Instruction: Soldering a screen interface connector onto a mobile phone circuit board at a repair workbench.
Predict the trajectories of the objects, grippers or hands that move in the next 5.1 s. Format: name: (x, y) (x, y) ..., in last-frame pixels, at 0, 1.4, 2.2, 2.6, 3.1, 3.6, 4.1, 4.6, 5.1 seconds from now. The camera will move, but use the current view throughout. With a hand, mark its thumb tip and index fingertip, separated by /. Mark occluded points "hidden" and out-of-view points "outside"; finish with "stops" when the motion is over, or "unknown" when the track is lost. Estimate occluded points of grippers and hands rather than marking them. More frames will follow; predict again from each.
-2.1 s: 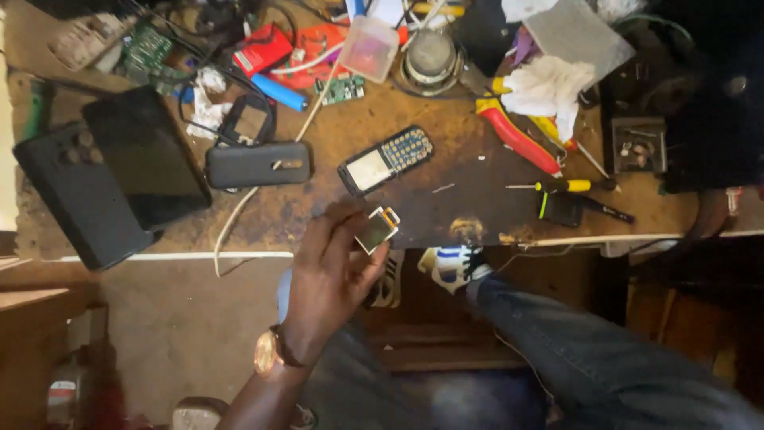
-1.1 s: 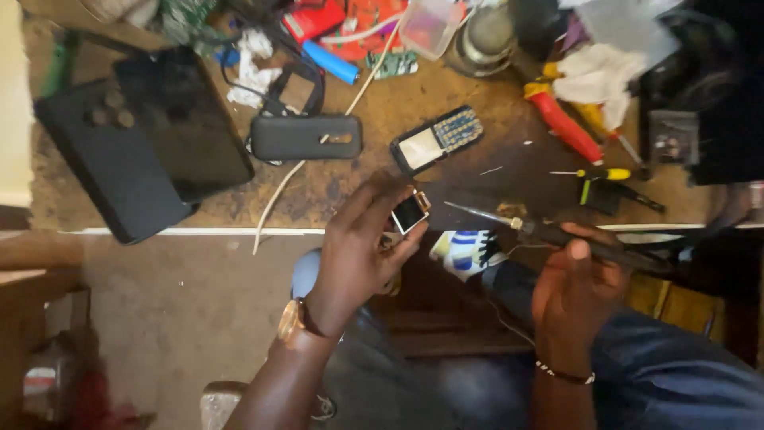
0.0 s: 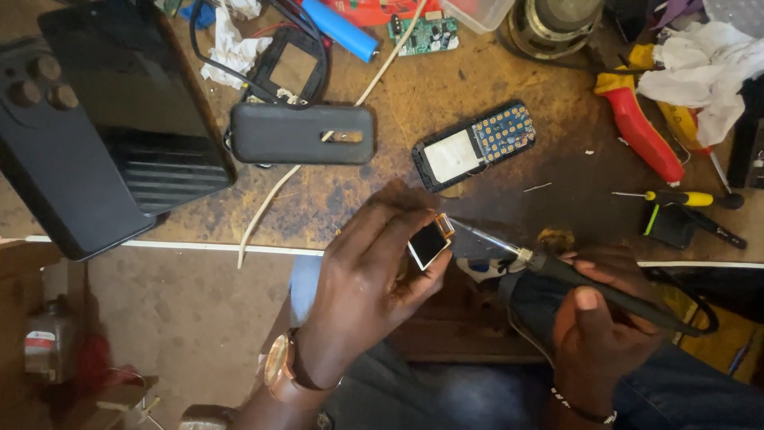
small LCD screen with flex connector: (430, 242) (428, 242) (427, 244) (427, 243) (425, 241) (425, 244) (425, 244) (428, 232) (419, 225)
soldering iron: (561, 271) (563, 272) (562, 272) (573, 274) (591, 276) (577, 273) (578, 272) (614, 274) (591, 272)
left hand: (450, 249)/(434, 214) (445, 248)/(430, 215) (444, 250)/(428, 216) (444, 246)/(428, 215) (441, 245)/(429, 216) (441, 249)/(430, 216) (440, 249)/(429, 215) (429, 248)/(423, 231) (434, 236)/(431, 203)
right hand: (583, 283)/(581, 278) (586, 287)/(587, 277) (581, 284)/(582, 276) (598, 289)/(599, 282) (632, 300)/(637, 284) (601, 286)/(602, 284) (604, 284)/(604, 280) (654, 302)/(652, 276) (628, 295)/(634, 284)

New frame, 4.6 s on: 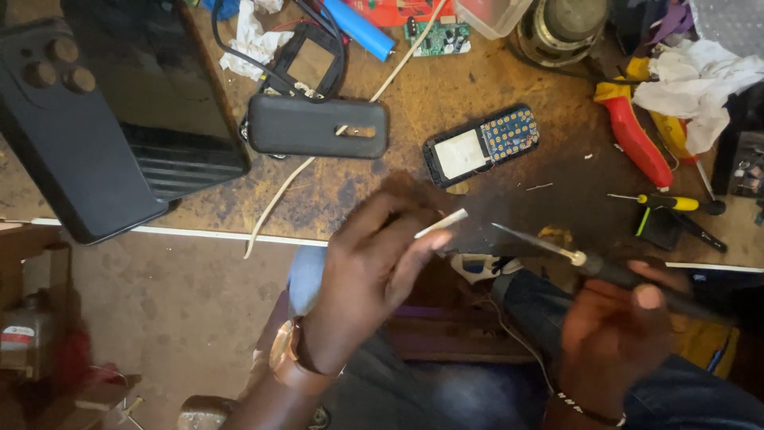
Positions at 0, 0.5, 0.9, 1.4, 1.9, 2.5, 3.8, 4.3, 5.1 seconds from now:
soldering iron: (609, 271) (588, 269) (560, 263) (560, 262) (558, 260) (556, 261) (563, 264) stops
left hand: (443, 238)/(436, 222) (445, 228)/(443, 196) (443, 226)/(441, 204) (443, 232)/(439, 204) stops
right hand: (647, 297)/(645, 273) (624, 290)/(628, 281) (589, 278)/(588, 267) (588, 276)/(586, 263) (588, 272)/(583, 265) (584, 273)/(580, 263) (592, 276)/(587, 271) (593, 274)/(590, 268) (592, 275)/(590, 275)

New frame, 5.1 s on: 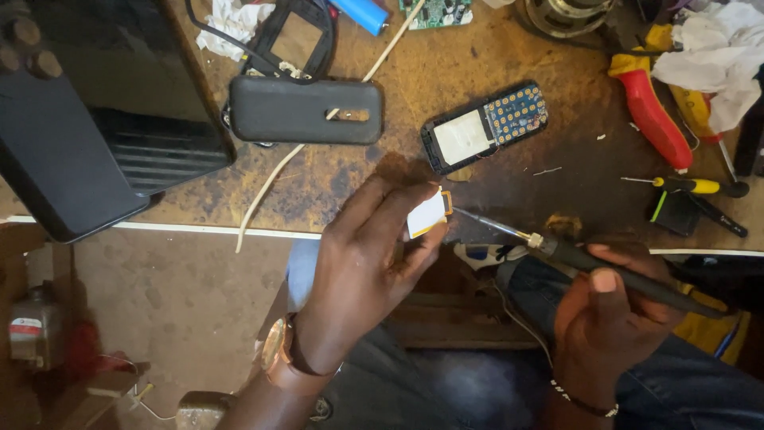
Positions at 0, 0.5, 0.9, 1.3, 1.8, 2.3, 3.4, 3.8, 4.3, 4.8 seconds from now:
small LCD screen with flex connector: (426, 213) (426, 213) (426, 213) (425, 212) (421, 192) (433, 185) (432, 241) stops
soldering iron: (569, 254) (570, 257) (572, 258) (580, 252) (706, 287) (633, 255) (599, 245) (595, 243) stops
opened keypad phone with circuit board: (483, 128) (483, 128) (483, 128) (483, 128) (483, 128) (483, 128) (493, 181) stops
left hand: (441, 222)/(433, 191) (439, 222)/(433, 194) (441, 222)/(432, 188) (438, 221)/(434, 192) (440, 206)/(413, 158) (498, 172)/(452, 83) (482, 222)/(457, 170) stops
right hand: (602, 267)/(600, 266) (603, 269)/(599, 264) (606, 270)/(602, 263) (613, 269)/(609, 259) (753, 326)/(735, 301) (680, 286)/(667, 262) (639, 271)/(631, 256) (634, 268)/(625, 257) (623, 269)/(619, 258) (616, 267)/(612, 262)

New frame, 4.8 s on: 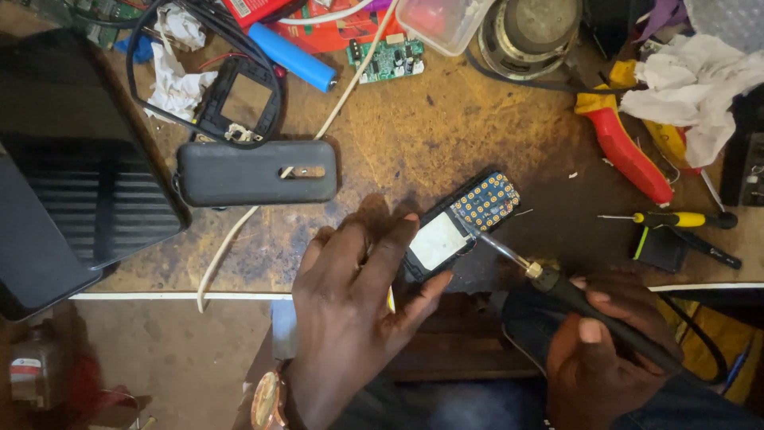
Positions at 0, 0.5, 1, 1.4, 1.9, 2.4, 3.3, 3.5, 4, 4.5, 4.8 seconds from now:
right hand: (591, 316)/(590, 307) (601, 319)/(600, 307) (601, 320)/(602, 309) (599, 317)/(598, 303) (596, 318)/(600, 304) (600, 317)/(600, 308) (596, 318)/(598, 304) (607, 326)/(612, 307) (604, 315)/(605, 303) (600, 319)/(606, 305) (598, 320)/(605, 305)

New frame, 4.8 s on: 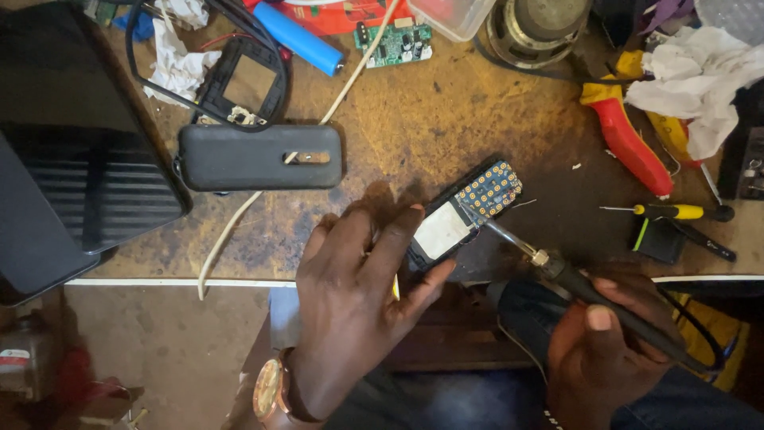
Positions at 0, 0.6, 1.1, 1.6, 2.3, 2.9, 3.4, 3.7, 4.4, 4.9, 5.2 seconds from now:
small LCD screen with flex connector: (395, 287) (395, 287) (395, 287) (396, 287) (375, 219) hidden hidden hidden hidden hidden hidden
soldering iron: (573, 279) (577, 284) (588, 286) (585, 282) (607, 329) outside outside outside outside (762, 362) (746, 355)
left hand: (450, 258)/(419, 210) (451, 260)/(417, 209) (452, 258)/(419, 212) (452, 259)/(417, 210) (417, 206)/(369, 155) outside outside outside/(760, 368) (761, 380)/(763, 372) (760, 373)/(743, 360) (753, 366)/(738, 355)
right hand: (598, 310)/(604, 296) (605, 310)/(609, 301) (621, 315)/(624, 298) (621, 311)/(620, 303) (596, 344)/(629, 332) outside/(706, 381) outside outside outside outside outside

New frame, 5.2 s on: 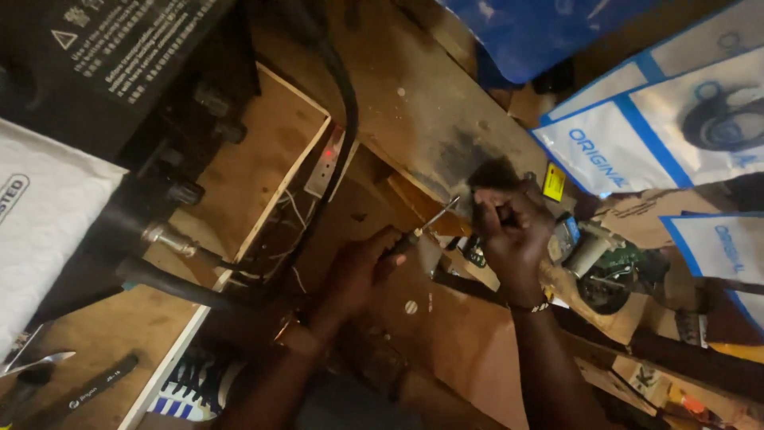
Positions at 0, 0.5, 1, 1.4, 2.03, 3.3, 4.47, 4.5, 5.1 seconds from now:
soldering iron: (402, 245) (406, 246) (406, 246) (408, 249) (406, 245) (408, 243) (405, 242) (405, 242) outside
left hand: (407, 255)/(405, 244) (410, 259)/(408, 253) (402, 253)/(392, 258) (398, 252)/(397, 266) (409, 255)/(390, 258) (399, 242)/(400, 266) (394, 229)/(398, 264) (394, 229)/(398, 264) outside
right hand: (483, 196)/(479, 197) (485, 196)/(481, 198) (485, 200)/(481, 207) (473, 207)/(470, 205) (476, 201)/(474, 205) (477, 204)/(475, 205) (475, 204)/(476, 204) (473, 207)/(475, 206) (481, 210)/(488, 196)

